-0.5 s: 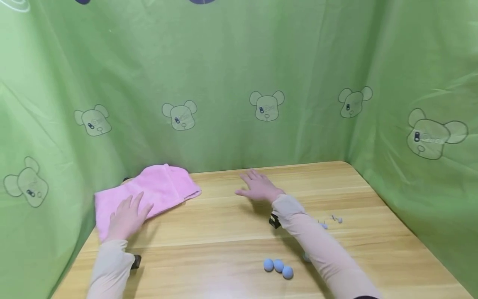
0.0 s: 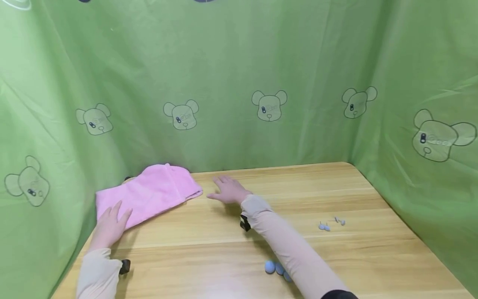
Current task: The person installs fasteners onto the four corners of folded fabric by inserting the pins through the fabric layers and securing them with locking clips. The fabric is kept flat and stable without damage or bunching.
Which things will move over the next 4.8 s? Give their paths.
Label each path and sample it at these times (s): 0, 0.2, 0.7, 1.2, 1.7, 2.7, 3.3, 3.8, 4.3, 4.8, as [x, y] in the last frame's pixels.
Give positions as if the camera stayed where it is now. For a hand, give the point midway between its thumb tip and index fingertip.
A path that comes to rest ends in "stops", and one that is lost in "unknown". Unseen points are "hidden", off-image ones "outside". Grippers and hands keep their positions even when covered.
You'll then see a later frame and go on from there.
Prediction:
pink folded fabric: [147, 197] [147, 197] [147, 197] [145, 198] [145, 198] [164, 202] [189, 200] [211, 199] [232, 203] [244, 210]
left hand: [139, 204] [133, 206] [123, 217] [122, 223] [122, 224] [142, 225] [167, 221] [185, 218] [205, 220] [214, 227]
right hand: [223, 185] [215, 185] [208, 185] [203, 191] [200, 195] [225, 199] [249, 204] [268, 209] [289, 218] [303, 228]

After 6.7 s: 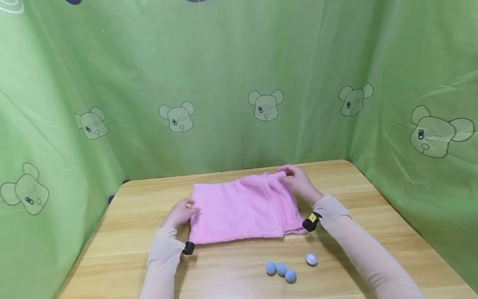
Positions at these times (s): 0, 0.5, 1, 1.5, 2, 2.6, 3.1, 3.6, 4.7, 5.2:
small blue-headed pin: [327, 228] [327, 228] [327, 228] [327, 228] [327, 228] [327, 228] [327, 228] [327, 228] [326, 228] [306, 212]
left hand: [210, 205] [210, 205] [210, 206] [210, 207] [209, 198] [226, 188] [247, 197] [274, 222] [280, 217] [271, 201]
right hand: [289, 174] [296, 168] [281, 178] [282, 177] [292, 169] [320, 178] [335, 217] [336, 228] [338, 226] [316, 213]

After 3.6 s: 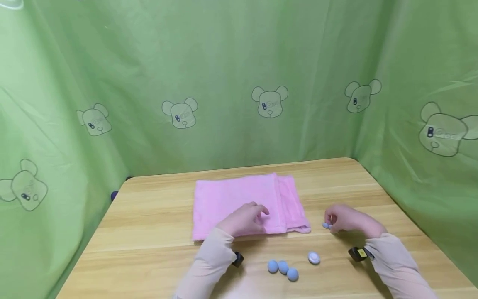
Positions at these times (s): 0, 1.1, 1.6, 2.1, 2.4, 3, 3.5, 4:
small blue-headed pin: [330, 226] [330, 227] [309, 211] [277, 206] [269, 207] [265, 204] hidden hidden
left hand: [278, 221] [283, 215] [274, 199] [268, 193] [270, 193] [272, 193] [271, 193] [278, 195]
right hand: [340, 227] [343, 225] [320, 211] [285, 206] [278, 207] [275, 202] [273, 200] [273, 193]

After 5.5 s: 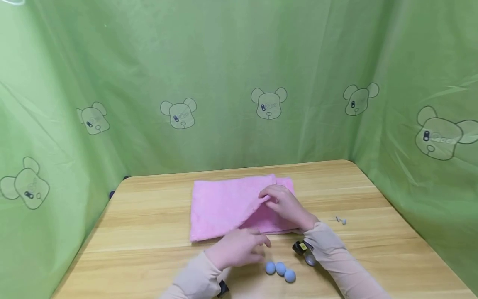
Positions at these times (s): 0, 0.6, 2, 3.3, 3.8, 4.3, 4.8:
round blue locking clip: [270, 267] [271, 270] [246, 203] [255, 191] [256, 191] stops
left hand: [279, 250] [283, 272] [262, 202] [267, 189] [268, 190] stops

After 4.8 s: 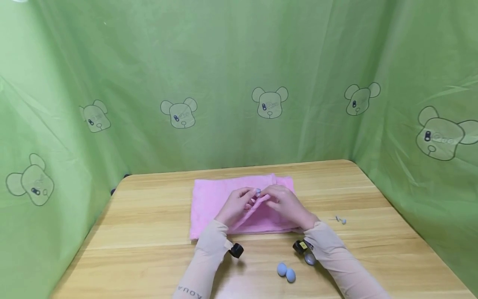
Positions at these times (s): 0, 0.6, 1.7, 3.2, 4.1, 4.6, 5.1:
small blue-headed pin: hidden hidden hidden [322, 227] [321, 225] [320, 223] [306, 213]
left hand: [270, 192] [274, 196] [242, 191] [263, 198] [299, 225] [292, 209] [283, 195]
right hand: [272, 198] [273, 197] [291, 175] [331, 215] [332, 227] [332, 227] [316, 213]

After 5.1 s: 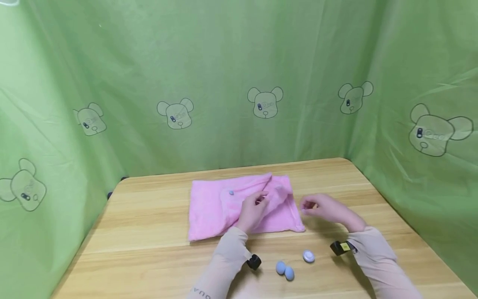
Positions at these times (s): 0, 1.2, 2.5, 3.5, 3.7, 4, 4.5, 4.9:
small blue-headed pin: [303, 211] [279, 198] hidden hidden hidden hidden hidden hidden
round blue locking clip: [280, 267] [280, 267] [280, 267] [280, 267] [280, 267] [283, 267] [280, 247] [272, 220]
left hand: [281, 194] [283, 193] [290, 199] [295, 262] [296, 269] [295, 269] [295, 250] [288, 220]
right hand: [313, 211] [289, 197] stops

